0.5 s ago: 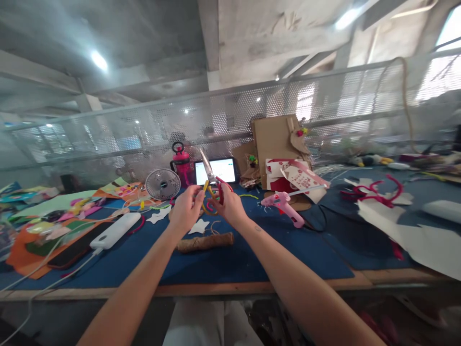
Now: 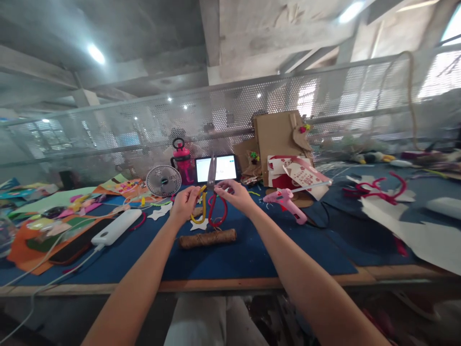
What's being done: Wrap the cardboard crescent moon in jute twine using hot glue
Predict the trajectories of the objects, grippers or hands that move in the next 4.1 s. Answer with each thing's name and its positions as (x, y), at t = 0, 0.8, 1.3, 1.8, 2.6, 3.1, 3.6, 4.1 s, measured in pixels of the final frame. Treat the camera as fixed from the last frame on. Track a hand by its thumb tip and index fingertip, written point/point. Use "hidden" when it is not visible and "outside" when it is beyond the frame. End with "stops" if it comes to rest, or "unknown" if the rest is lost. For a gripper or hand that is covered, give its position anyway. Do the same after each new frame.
red and yellow scissors: (210, 192) (219, 189) (220, 190) stops
left hand: (200, 191)/(201, 189) (200, 189)/(205, 190) (200, 191)/(205, 192) (205, 193)/(206, 191) (203, 199)/(205, 196) (206, 201)/(207, 198) (207, 201)/(209, 200) (206, 199)/(206, 198)

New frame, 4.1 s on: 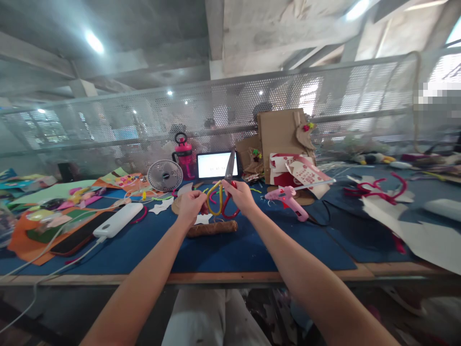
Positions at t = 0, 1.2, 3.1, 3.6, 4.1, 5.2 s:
red and yellow scissors: (225, 187) (228, 186) (205, 207) stops
jute twine spool: (212, 229) (212, 229) (212, 229) (212, 229) (190, 240) (112, 266)
left hand: (209, 194)/(209, 192) outside (217, 198)/(217, 196) (206, 193)/(206, 191) (212, 245)/(217, 228) (192, 239)/(203, 234)

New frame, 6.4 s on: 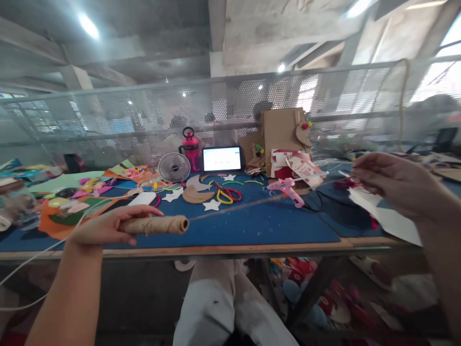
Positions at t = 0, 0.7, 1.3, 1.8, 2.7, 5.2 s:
jute twine spool: (154, 226) (194, 208) (224, 194) (249, 237) (202, 212) (143, 196)
left hand: (137, 242)/(156, 216) (178, 220)/(197, 201) (227, 196)/(228, 195) (237, 245)/(235, 227) (212, 208)/(214, 205) (134, 185)/(141, 186)
right hand: (353, 173)/(354, 168) (363, 171)/(363, 171) (260, 207)/(268, 223) (276, 191)/(284, 203) (347, 161)/(349, 175) unknown

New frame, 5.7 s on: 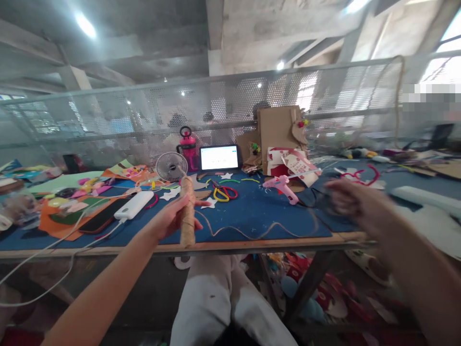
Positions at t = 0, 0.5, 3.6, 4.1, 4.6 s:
jute twine spool: (187, 212) (218, 234) (116, 192) (95, 183) hidden
left hand: (191, 196)/(195, 205) (227, 248)/(233, 209) (110, 180)/(116, 180) (107, 173)/(106, 171) unknown

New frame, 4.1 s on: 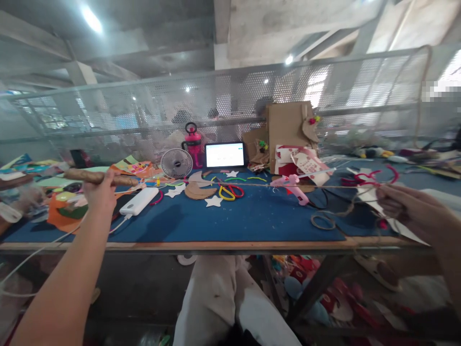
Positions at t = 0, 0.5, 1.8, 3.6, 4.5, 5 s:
jute twine spool: (101, 178) hidden (170, 196) stops
twine-covered cardboard crescent: (197, 192) (197, 192) (197, 192) (205, 171) (243, 223) (241, 224)
right hand: (378, 187)/(381, 199) (343, 172)/(343, 182) (235, 181)/(231, 185) (209, 170)/(210, 170) (252, 208)/(258, 206) (250, 213)/(252, 207)

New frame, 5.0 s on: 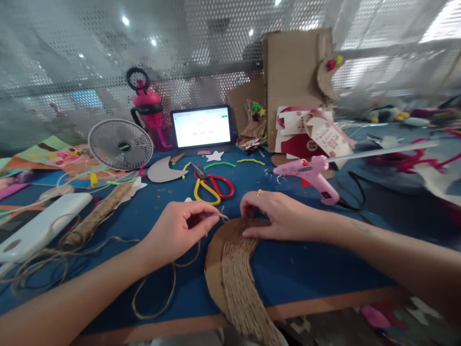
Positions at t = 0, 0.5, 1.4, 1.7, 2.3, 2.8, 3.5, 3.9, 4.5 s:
twine-covered cardboard crescent: (230, 274) (228, 271) (241, 261) (241, 260) stops
left hand: (218, 220)/(222, 219) (208, 237)/(224, 236) (241, 256)/(244, 229) (239, 260)/(246, 231) (240, 256)/(254, 225) (240, 259)/(255, 224) (238, 259)/(251, 225) (234, 262)/(249, 226) (238, 261)/(247, 226)
right hand: (244, 235)/(246, 220) (240, 227)/(227, 222) (252, 227)/(245, 215) (254, 226)/(246, 220) (255, 227)/(248, 214) (254, 226)/(252, 222) (254, 225)/(250, 215) (254, 227)/(254, 224) (254, 227)/(247, 210)

